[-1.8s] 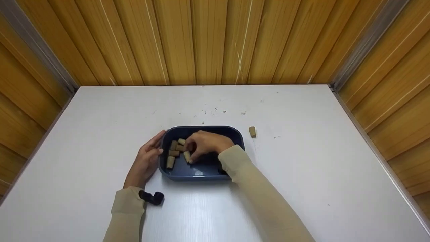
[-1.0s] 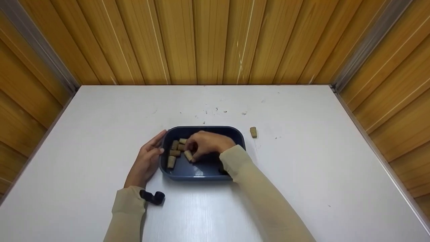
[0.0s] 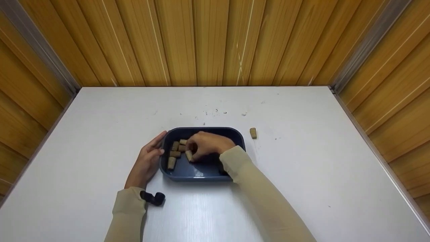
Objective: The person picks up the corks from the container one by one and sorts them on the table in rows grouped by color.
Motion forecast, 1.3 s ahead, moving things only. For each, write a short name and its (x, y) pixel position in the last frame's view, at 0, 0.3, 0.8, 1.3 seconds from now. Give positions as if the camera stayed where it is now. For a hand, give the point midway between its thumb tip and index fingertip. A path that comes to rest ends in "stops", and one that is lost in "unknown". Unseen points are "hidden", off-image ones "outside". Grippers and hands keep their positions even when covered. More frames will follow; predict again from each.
light tan cork: (189, 156) (190, 155) (194, 148) (203, 138)
right hand: (193, 159) (193, 156) (197, 149) (208, 140)

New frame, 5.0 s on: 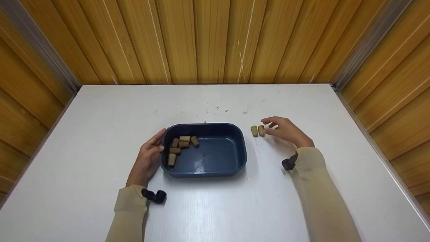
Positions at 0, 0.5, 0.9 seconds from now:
right hand: (267, 129) (259, 123) (243, 121)

